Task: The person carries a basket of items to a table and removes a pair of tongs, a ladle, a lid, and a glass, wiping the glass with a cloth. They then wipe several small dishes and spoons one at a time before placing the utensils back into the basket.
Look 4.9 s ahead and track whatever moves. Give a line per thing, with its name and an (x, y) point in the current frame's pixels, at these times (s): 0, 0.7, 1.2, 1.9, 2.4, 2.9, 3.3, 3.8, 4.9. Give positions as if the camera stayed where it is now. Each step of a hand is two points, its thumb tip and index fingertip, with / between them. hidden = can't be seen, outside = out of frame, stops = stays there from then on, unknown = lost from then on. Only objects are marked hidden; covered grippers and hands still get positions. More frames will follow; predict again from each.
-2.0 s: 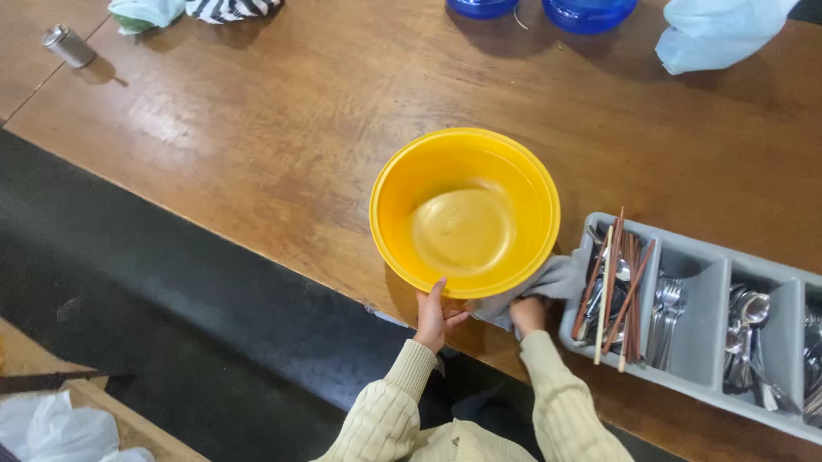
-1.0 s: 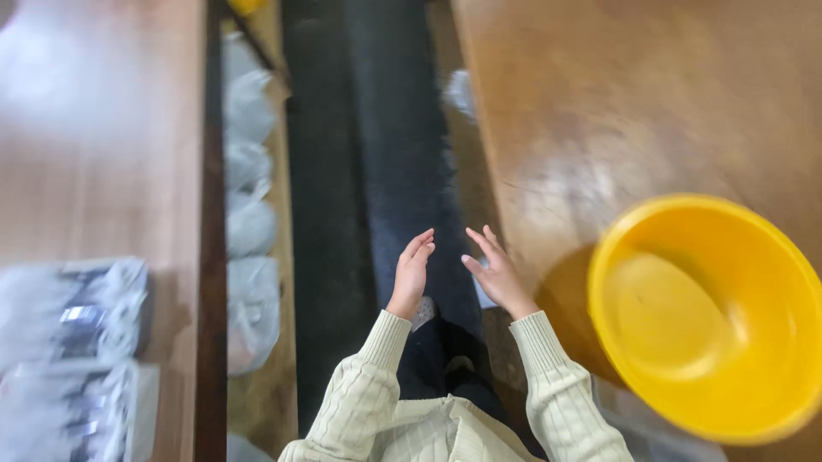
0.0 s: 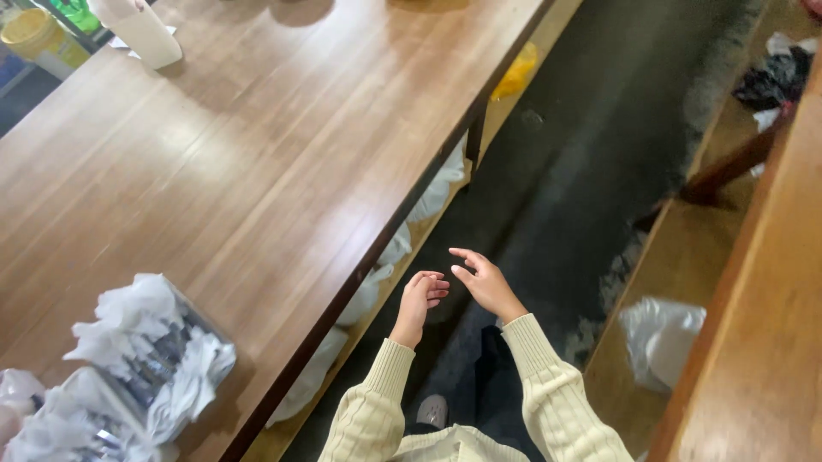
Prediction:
orange plastic basket: hidden outside outside (507, 106) (476, 122) (494, 142) (541, 189) (685, 274) outside
left hand: (429, 278)/(442, 278) (519, 204)/(529, 202) (514, 179)/(521, 177) (483, 202)/(465, 213) (460, 228)/(430, 230) (485, 249)/(457, 257) (558, 300)/(516, 319) (720, 357)/(680, 390) outside
right hand: (455, 267)/(452, 250) (549, 192)/(539, 180) (552, 158)/(538, 152) (571, 104)/(546, 108) (499, 62)/(483, 63) (502, 75)/(481, 87) (496, 123)/(473, 138) (521, 217)/(502, 240) outside

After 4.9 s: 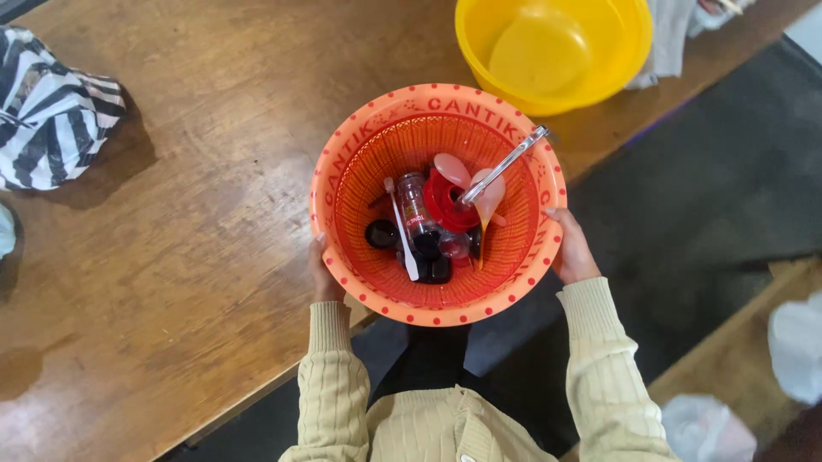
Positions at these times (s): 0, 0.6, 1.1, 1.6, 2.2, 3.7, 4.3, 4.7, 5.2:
yellow plastic basin: (552, 45) (552, 45) (552, 45) (552, 45) (552, 45) (552, 45) (552, 45) (540, 41) outside
orange plastic basket: (438, 204) (439, 146) (451, 125) (467, 116) stops
metal tongs: (503, 166) (503, 166) (503, 166) (502, 103) (591, 7) (443, 146) (454, 141) (504, 114) (565, 93)
left hand: (319, 236)/(336, 223) (327, 243)/(335, 220) (338, 226)/(343, 211) (349, 222)/(322, 228) (446, 158)/(441, 147) (409, 164)/(391, 154) (410, 159)/(398, 153) (444, 145)/(426, 140) (511, 130)/(503, 118)
right hand: (550, 209)/(533, 203) (517, 135)/(501, 137) (512, 104)/(493, 106) (486, 81)/(487, 67) (544, 34)/(536, 27) (458, 182)/(439, 175) (546, 133)/(560, 131) (544, 121)/(560, 102) (510, 60)/(508, 51)

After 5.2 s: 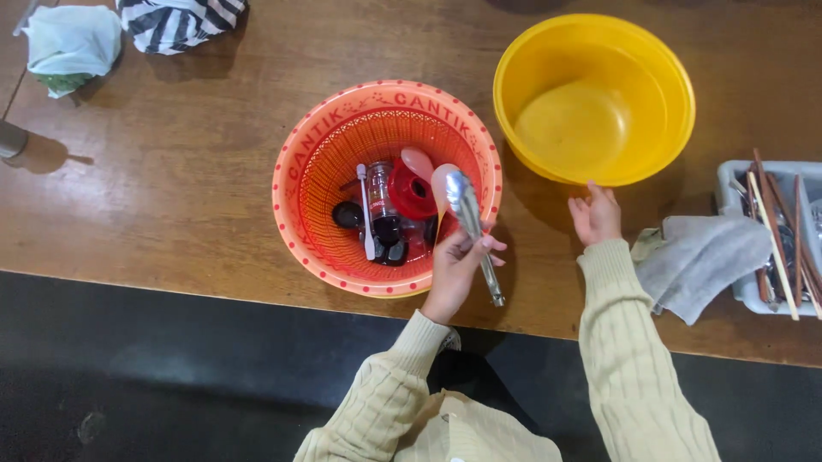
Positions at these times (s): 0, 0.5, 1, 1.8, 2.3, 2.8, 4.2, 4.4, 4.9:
yellow plastic basin: (593, 100) (616, 112) stops
metal tongs: (474, 235) (420, 178) (245, 211) (264, 260) stops
pair of plastic ladles: (437, 181) (437, 181) (437, 181) (437, 181) (434, 184) (436, 174) (539, 254) (536, 247) (562, 290)
gray cloth: (700, 262) (700, 262) (704, 263) (555, 176) (478, 164) (491, 176) (651, 219) (632, 232) (616, 240)
left hand: (486, 240)/(492, 225) (430, 204)/(430, 197) (271, 219)/(246, 223) (327, 164)/(325, 164) (467, 207)/(459, 209) (458, 189)/(438, 194) (526, 271)/(519, 265) (533, 255)/(513, 239) (514, 212)/(515, 208)
right hand: (589, 184)/(597, 176) (542, 237)/(547, 231) (649, 282)/(684, 282) (527, 207)/(588, 173) (454, 217)/(481, 183) (490, 213)/(518, 187) (627, 237)/(653, 230) (605, 261)/(629, 239) (588, 248)/(598, 230)

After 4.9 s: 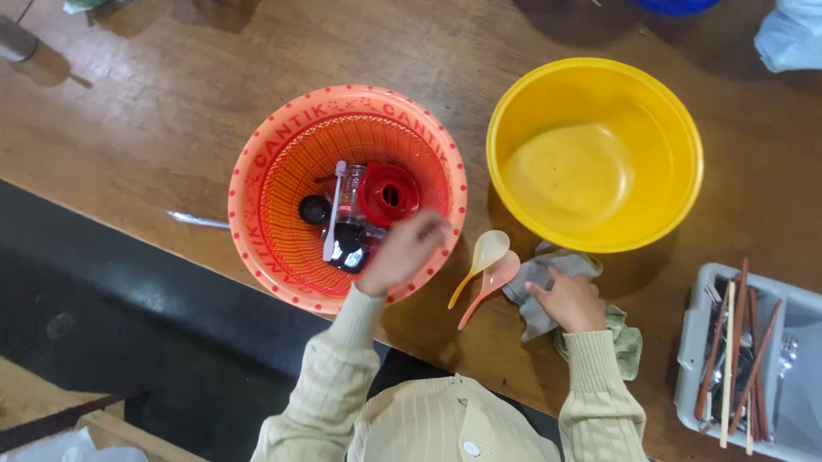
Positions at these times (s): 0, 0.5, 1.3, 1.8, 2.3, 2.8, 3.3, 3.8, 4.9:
red plastic lid: (388, 195) (388, 186) (388, 181) (420, 211) (505, 260) (499, 261) (513, 229) (506, 244) (472, 254)
gray cloth: (550, 282) (568, 282) (568, 282) (568, 282) (560, 301) (545, 254) (506, 312) (531, 261) (569, 313)
left hand: (444, 232)/(449, 228) (371, 169)/(356, 162) (360, 171)/(368, 169) (404, 214)/(404, 192) (476, 251)/(484, 232) (505, 243)/(500, 237) (493, 227)/(493, 216) (506, 245)/(507, 235) (486, 288)/(485, 275)
right hand: (530, 281)/(548, 265) (387, 208)/(391, 203) (416, 158)/(405, 159) (436, 259)/(431, 243) (565, 288)/(601, 274) (528, 279)/(526, 243) (521, 289)/(531, 238) (523, 274)/(549, 255) (541, 283)/(565, 260)

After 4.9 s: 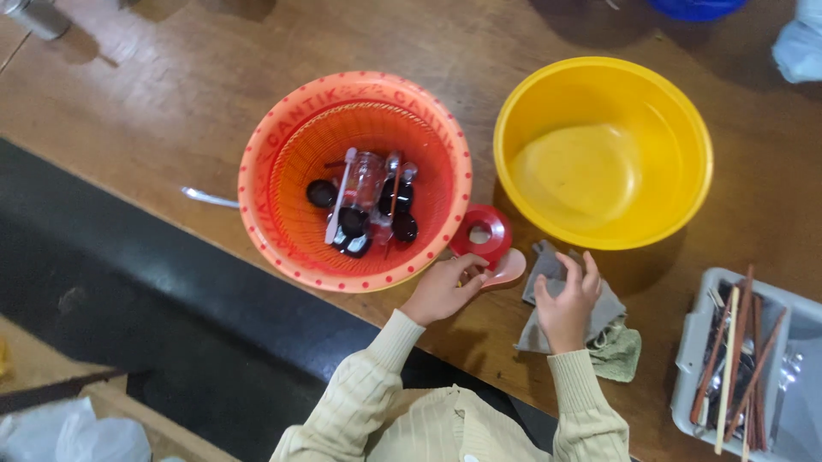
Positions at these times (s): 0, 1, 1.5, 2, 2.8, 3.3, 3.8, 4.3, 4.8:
clear glass mug: (366, 181) (363, 185) (355, 174) (343, 164) (341, 162) (404, 193) (515, 307) (520, 261) (560, 249)
gray cloth: (565, 305) (565, 305) (565, 305) (565, 305) (565, 305) (585, 292) (541, 267) (555, 297) (562, 333)
left hand: (483, 279)/(483, 267) (358, 165)/(357, 172) (346, 163)/(350, 169) (338, 149)/(343, 160) (345, 149)/(350, 171) (370, 163)/(360, 204) (503, 247)/(512, 264) (492, 243)/(506, 268) (510, 218)/(513, 252)
right hand: (539, 277)/(563, 256) (369, 189)/(397, 160) (359, 188)/(392, 144) (338, 185)/(365, 145) (537, 231)/(555, 231) (615, 292)/(636, 288) (550, 268)/(539, 248) (556, 310)/(559, 290) (571, 325)/(605, 314)

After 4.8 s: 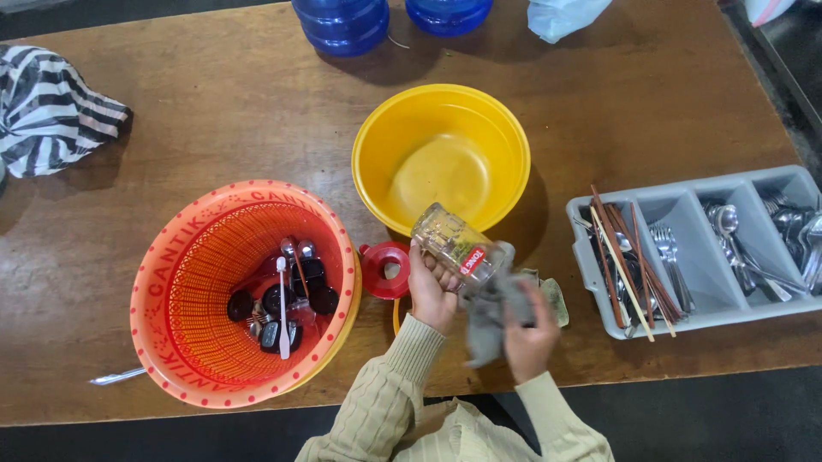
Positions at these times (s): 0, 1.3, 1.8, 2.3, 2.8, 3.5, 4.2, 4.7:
clear glass mug: (455, 244) (474, 253) (482, 292) (469, 282) (478, 289) stops
gray cloth: (495, 312) (498, 271) (502, 317) (484, 303) (535, 279) (546, 294) stops
left hand: (413, 239)/(427, 265) (474, 259)/(471, 273) (469, 290)/(465, 298) (471, 287)/(463, 268) (460, 285)/(457, 268) (316, 286)/(321, 278) (307, 275)/(310, 274) (295, 265)/(292, 260)
right hand: (504, 303)/(523, 280) (500, 272)/(509, 240) (512, 314)/(516, 290) (487, 281)/(491, 272) (544, 261)/(561, 245) (346, 292)/(337, 284) (322, 277)/(319, 277) (313, 262)/(307, 255)

